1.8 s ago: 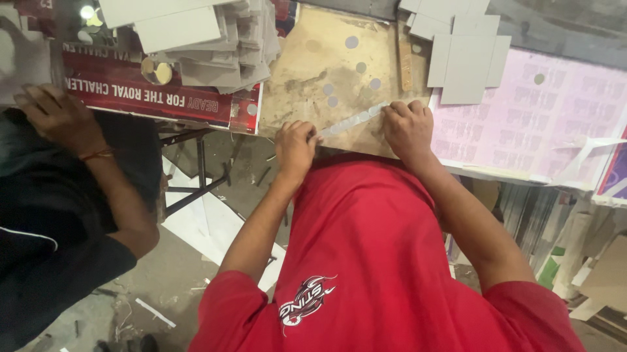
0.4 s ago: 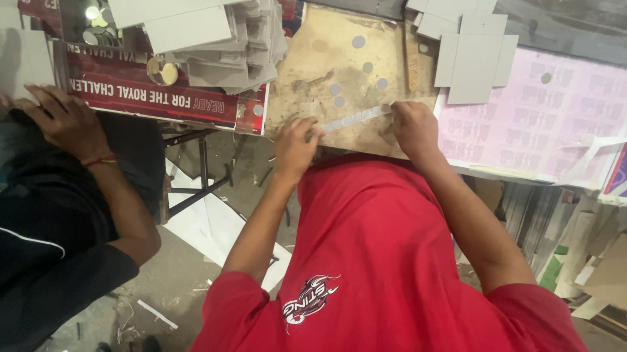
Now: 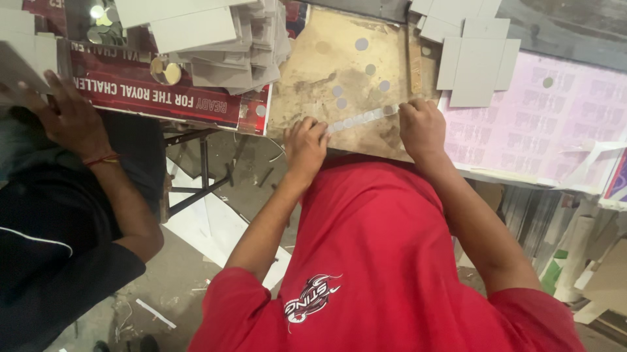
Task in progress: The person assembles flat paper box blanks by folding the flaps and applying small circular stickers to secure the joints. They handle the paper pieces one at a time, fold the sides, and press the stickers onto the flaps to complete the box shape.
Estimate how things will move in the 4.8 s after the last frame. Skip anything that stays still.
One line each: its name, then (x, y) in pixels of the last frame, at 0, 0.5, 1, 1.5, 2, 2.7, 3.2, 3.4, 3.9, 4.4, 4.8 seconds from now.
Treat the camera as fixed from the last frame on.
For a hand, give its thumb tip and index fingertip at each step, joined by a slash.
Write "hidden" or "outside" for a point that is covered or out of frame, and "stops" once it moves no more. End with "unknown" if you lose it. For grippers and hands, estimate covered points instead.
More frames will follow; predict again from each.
translucent sticker strip: (359, 119) (360, 119) (349, 131) (380, 122) (366, 131) (348, 129) (344, 138) (336, 140) (366, 122) (360, 125) (360, 124)
left hand: (328, 135)/(327, 127) (323, 137)/(323, 125) (320, 145)/(326, 137) (241, 119)/(234, 118) (240, 123)/(240, 113) (314, 133)/(311, 123) (334, 142)/(337, 121) (332, 141)/(333, 137) (247, 123)/(234, 119) (242, 122)/(240, 116) (239, 123)/(238, 118)
right hand: (403, 110)/(400, 108) (342, 140)/(332, 121) (339, 141)/(340, 137) (357, 127)/(357, 126) (350, 128)/(353, 129) (340, 132)/(347, 125) (349, 142)/(348, 138) (344, 140)/(340, 134) (366, 120)/(363, 127) (361, 122)/(357, 127) (361, 122)/(358, 126)

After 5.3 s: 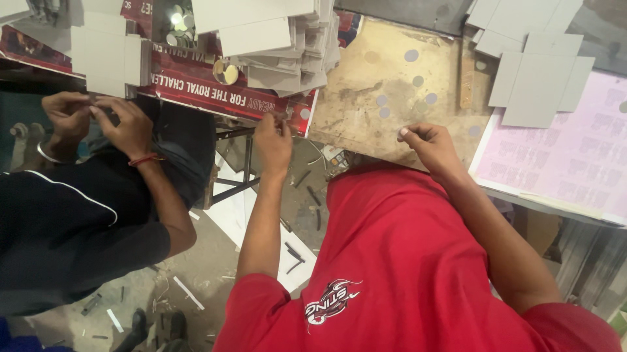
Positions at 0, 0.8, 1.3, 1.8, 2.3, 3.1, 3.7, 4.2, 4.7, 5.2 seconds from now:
translucent sticker strip: (402, 134) (393, 133) (386, 150) (392, 152) (416, 140) (413, 144) (414, 152) (410, 152) stops
small round grey sticker: hidden hidden hidden (384, 151) (294, 127) (294, 119) (295, 118) (296, 127) stops
left hand: (283, 121)/(279, 120) (315, 121)/(314, 112) (384, 171)/(394, 145) (379, 148)/(383, 142) (297, 129)/(294, 127) (301, 136)/(292, 118) (313, 148)/(290, 116) (293, 132)/(290, 125) (292, 130)/(289, 129) (289, 133)/(289, 122)
right hand: (403, 132)/(399, 135) (393, 133)/(395, 128) (391, 148)/(398, 146) (394, 139)/(398, 143) (415, 126)/(417, 133) (413, 129)/(415, 136) (413, 135)/(414, 141) (408, 137)/(410, 142) stops

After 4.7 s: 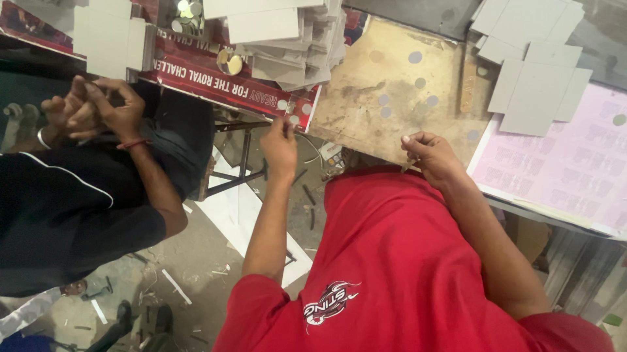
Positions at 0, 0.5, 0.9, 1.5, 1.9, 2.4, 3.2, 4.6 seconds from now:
translucent sticker strip: (408, 154) (406, 154) (403, 154) (406, 154) (406, 155) (407, 157) (452, 176) (436, 187)
left hand: (292, 125)/(289, 124) (289, 128)/(290, 117) (293, 133)/(286, 114) (294, 126)/(282, 121) (292, 127)/(286, 129) (383, 186)/(375, 180) outside unknown
right hand: (406, 139)/(408, 144) (404, 140)/(407, 145) (402, 138)/(403, 144) (405, 139)/(407, 145) (405, 140)/(406, 146) (407, 141)/(408, 145) (452, 161)/(453, 165) (437, 165)/(443, 170)

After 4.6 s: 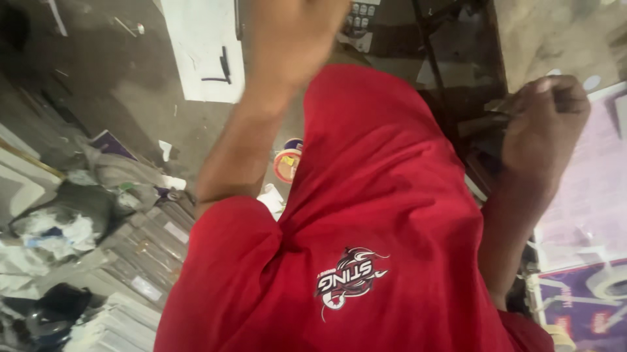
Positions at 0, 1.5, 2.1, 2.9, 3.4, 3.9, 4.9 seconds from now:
translucent sticker strip: (502, 106) (496, 111) (478, 114) (471, 111) (474, 109) (480, 100) (478, 107)
small round grey sticker: hidden (478, 55) outside outside outside outside outside
right hand: (535, 82)/(535, 92) (509, 100)/(498, 101) (493, 107)/(481, 109) (484, 107)/(474, 106) (486, 106)/(475, 105) (494, 96)/(483, 93) (494, 88)/(493, 81)

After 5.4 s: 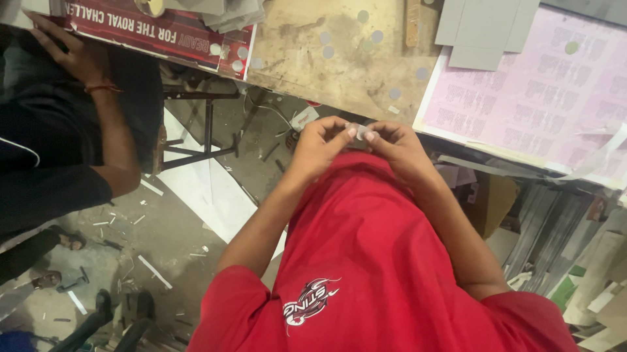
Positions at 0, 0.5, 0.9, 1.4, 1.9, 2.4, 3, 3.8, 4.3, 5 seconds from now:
translucent sticker strip: (362, 132) (416, 126) (403, 130) (395, 137) (386, 137) (380, 140) (377, 140) (367, 144) (364, 170) (377, 153)
small round grey sticker: (355, 129) (322, 140) (260, 75) (272, 65) (270, 68) (268, 66) (270, 70) stops
left hand: (351, 130)/(355, 129) (322, 138)/(321, 138) (264, 73)/(256, 74) (276, 77)/(274, 65) (274, 73)/(269, 65) (269, 74)/(266, 69) (269, 80)/(264, 72) (362, 150)/(364, 133) (361, 167)/(363, 165) (269, 35)/(262, 31)
right hand: (367, 136)/(361, 135) (414, 125)/(411, 122) (410, 130)/(412, 127) (396, 139)/(401, 138) (389, 139)/(391, 137) (383, 143)/(386, 140) (380, 143)/(383, 140) (372, 146)/(373, 139) (369, 173)/(373, 171) (379, 153)/(386, 151)

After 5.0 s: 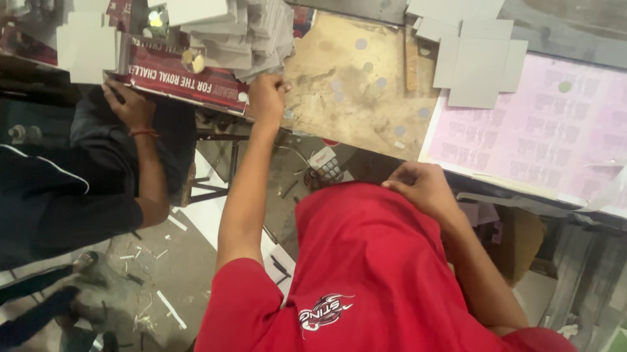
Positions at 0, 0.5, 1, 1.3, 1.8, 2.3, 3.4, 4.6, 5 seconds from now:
left hand: (289, 84)/(282, 82) (284, 88)/(287, 83) (282, 89)/(283, 85) (283, 90)/(283, 84) (323, 120)/(321, 109) (379, 186)/(391, 172) (375, 173)/(381, 175) (286, 114)/(275, 104) (295, 95)/(295, 91)

